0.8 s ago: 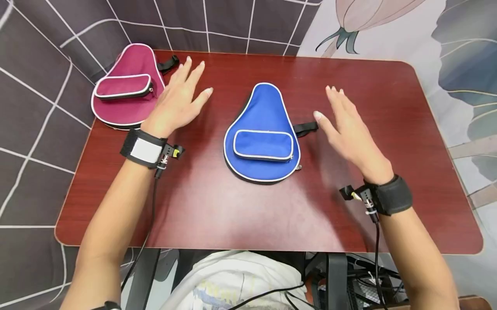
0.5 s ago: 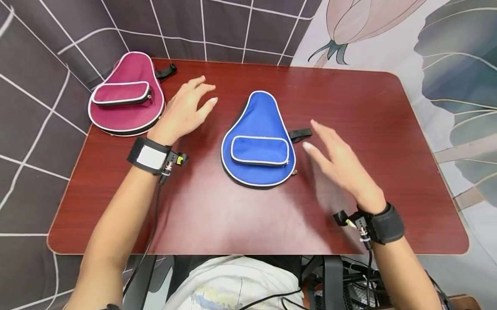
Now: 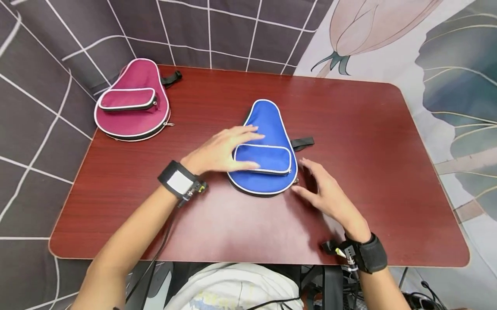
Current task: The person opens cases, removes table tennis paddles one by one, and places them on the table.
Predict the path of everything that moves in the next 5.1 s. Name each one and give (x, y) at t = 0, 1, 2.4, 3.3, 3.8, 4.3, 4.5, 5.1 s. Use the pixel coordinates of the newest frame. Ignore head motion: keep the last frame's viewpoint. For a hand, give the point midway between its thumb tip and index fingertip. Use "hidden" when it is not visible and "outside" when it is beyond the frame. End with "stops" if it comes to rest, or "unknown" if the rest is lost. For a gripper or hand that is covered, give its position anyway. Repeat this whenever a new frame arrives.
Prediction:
blue paddle case: (262, 152) (263, 154) (272, 140) (277, 135) (275, 135) stops
left hand: (262, 153) (260, 158) (262, 116) (255, 123) (253, 127) (247, 133) (249, 136) (249, 137)
right hand: (300, 176) (299, 187) (294, 181) (292, 176) (291, 174) (293, 175) (295, 175) (294, 171)

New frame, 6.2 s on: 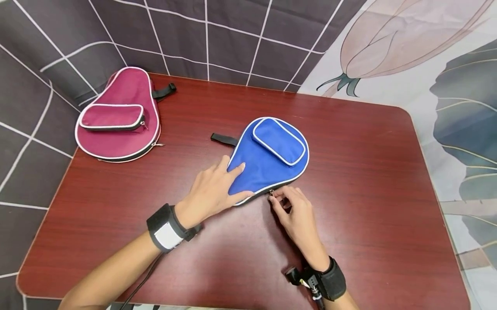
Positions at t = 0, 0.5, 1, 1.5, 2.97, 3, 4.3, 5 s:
left hand: (251, 179) (252, 180) (258, 165) (287, 155) (281, 142) stops
right hand: (275, 198) (268, 207) (267, 210) (269, 211) (261, 223) (259, 223) (237, 209) (235, 206)

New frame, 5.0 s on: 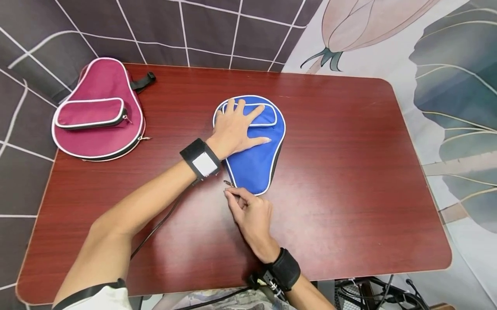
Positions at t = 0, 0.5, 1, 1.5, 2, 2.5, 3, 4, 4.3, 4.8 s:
blue paddle case: (251, 140) (252, 142) (256, 141) (253, 141) (252, 140) (253, 141) (249, 140) (224, 145) (220, 148) (220, 148)
left hand: (269, 122) (272, 119) (284, 142) (279, 151) (277, 148) (263, 148) (245, 149) (191, 164) (179, 167) (172, 157)
right hand: (229, 192) (292, 154) (293, 136) (288, 140) stops

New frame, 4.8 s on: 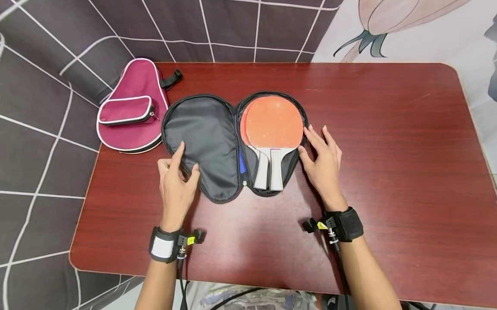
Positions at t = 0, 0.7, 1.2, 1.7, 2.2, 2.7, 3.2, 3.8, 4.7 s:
red table tennis paddle: (275, 133) (275, 133) (275, 133) (275, 133) (273, 134) (274, 134) (283, 128) (286, 129) (322, 116)
left hand: (190, 154) (194, 148) (207, 122) (215, 128) (214, 128) unknown
right hand: (306, 137) (306, 138) (308, 136) (280, 136) (272, 142) (275, 147) (284, 138) (290, 138) (331, 134)

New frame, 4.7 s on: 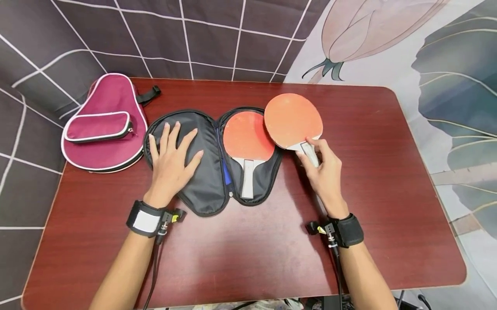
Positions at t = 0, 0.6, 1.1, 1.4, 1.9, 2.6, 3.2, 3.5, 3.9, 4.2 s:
red table tennis paddle: (297, 129) (354, 102) (382, 103) (386, 101) (389, 108) stops
right hand: (307, 145) (362, 118) (390, 112) (396, 111) (398, 115) (398, 119) (396, 123) (395, 125) (396, 122) (397, 121)

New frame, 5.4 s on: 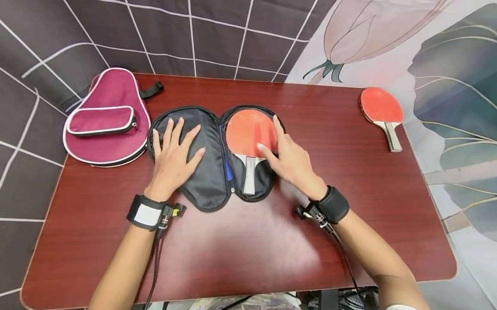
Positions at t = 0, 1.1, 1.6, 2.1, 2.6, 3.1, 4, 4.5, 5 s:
red table tennis paddle: (251, 142) (250, 141) (251, 143) (255, 140) (257, 139) (257, 137) (294, 117) (329, 110) (343, 109)
right hand: (269, 131) (248, 152) (251, 154) (258, 154) (262, 152) (264, 151) (299, 136) (333, 127) (348, 123)

